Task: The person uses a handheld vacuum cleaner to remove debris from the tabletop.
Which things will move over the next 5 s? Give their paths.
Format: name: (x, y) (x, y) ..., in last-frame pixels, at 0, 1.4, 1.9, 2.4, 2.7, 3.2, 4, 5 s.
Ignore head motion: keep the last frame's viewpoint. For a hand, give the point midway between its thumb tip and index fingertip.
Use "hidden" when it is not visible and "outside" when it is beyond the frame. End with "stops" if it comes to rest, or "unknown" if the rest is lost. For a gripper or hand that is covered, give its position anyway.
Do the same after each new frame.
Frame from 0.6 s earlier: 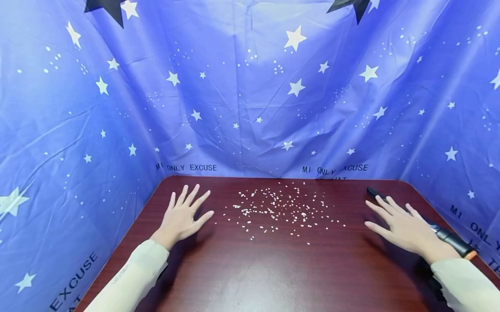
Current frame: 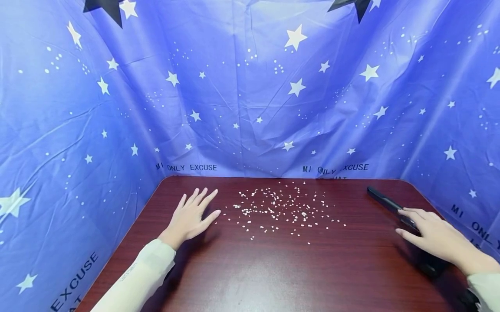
black and orange handheld vacuum cleaner: (414, 220) (428, 229) (419, 225) (414, 219) (409, 207) (390, 197) (343, 189) (304, 188)
left hand: (220, 202) (253, 210) (262, 210) (270, 209) (278, 208) (292, 204) (311, 192) (288, 185)
right hand: (404, 223) (446, 257) (438, 246) (433, 234) (426, 224) (409, 213) (360, 203) (317, 205)

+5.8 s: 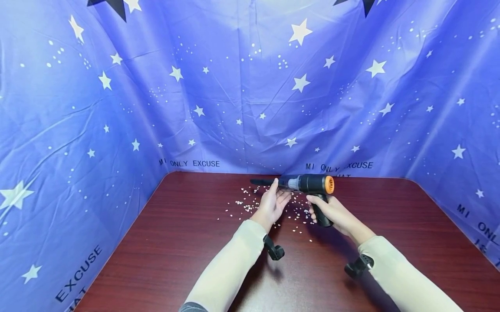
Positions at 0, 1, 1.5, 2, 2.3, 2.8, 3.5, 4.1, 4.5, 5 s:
black and orange handheld vacuum cleaner: (299, 184) (292, 182) (290, 183) (287, 184) (285, 185) (292, 186) (292, 187) (285, 188) (279, 189) (276, 190)
left hand: (284, 182) (279, 183) (278, 185) (275, 186) (273, 187) (279, 188) (279, 191) (272, 194) (267, 194) (264, 196)
right hand: (311, 200) (303, 195) (301, 198) (298, 198) (298, 198) (306, 199) (308, 198) (302, 199) (296, 199) (295, 198)

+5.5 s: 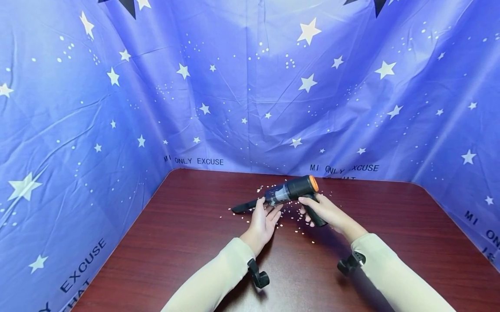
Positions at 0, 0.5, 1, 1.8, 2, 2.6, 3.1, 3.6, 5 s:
black and orange handheld vacuum cleaner: (284, 192) (283, 193) (274, 194) (283, 188) (294, 183) (315, 181) (319, 185) (314, 185) (306, 184)
left hand: (272, 200) (271, 200) (262, 200) (271, 190) (280, 184) (305, 181) (311, 186) (307, 186) (298, 186)
right hand: (304, 201) (302, 202) (293, 201) (301, 199) (311, 195) (331, 193) (335, 196) (330, 195) (322, 192)

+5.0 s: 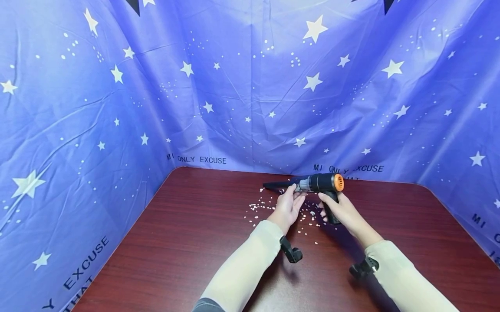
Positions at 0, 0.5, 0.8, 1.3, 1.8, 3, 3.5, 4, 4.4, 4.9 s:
black and orange handheld vacuum cleaner: (309, 184) (309, 186) (311, 187) (313, 189) (310, 192) (311, 195) (310, 197) (307, 199) (301, 195) (299, 196)
left hand: (302, 186) (301, 189) (304, 191) (306, 194) (301, 196) (303, 201) (303, 204) (300, 206) (295, 200) (292, 202)
right hand: (326, 193) (327, 195) (330, 197) (333, 199) (329, 202) (332, 204) (332, 207) (330, 209) (323, 205) (321, 205)

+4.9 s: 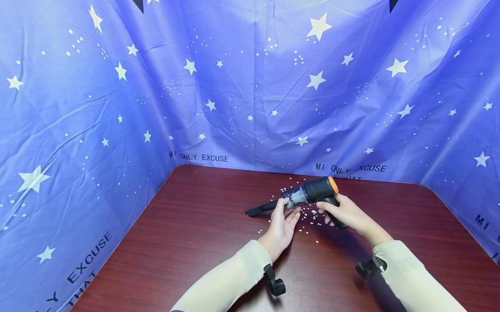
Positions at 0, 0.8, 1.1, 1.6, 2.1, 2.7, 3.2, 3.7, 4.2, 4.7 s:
black and orange handheld vacuum cleaner: (301, 195) (326, 198) (331, 202) (328, 204) (321, 206) (329, 198) (341, 187) (342, 188) (333, 186) (331, 184)
left hand: (294, 200) (318, 204) (322, 208) (319, 212) (313, 214) (319, 202) (336, 189) (338, 188) (328, 188) (326, 186)
right hand: (323, 204) (349, 207) (355, 211) (352, 214) (345, 217) (352, 213) (357, 205) (356, 204) (347, 203) (345, 198)

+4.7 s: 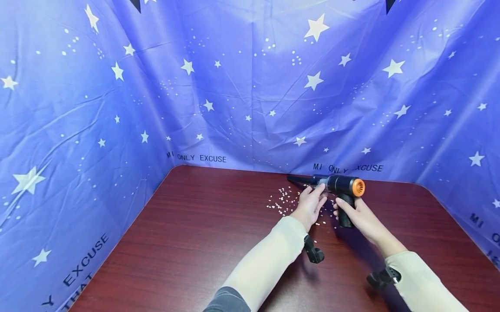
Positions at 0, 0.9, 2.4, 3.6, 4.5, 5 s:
black and orange handheld vacuum cleaner: (329, 184) (339, 187) (336, 190) (329, 191) (329, 193) (322, 193)
left hand: (324, 185) (335, 191) (332, 194) (323, 196) (324, 198) (318, 198)
right hand: (343, 198) (359, 198) (358, 201) (349, 203) (351, 204) (344, 205)

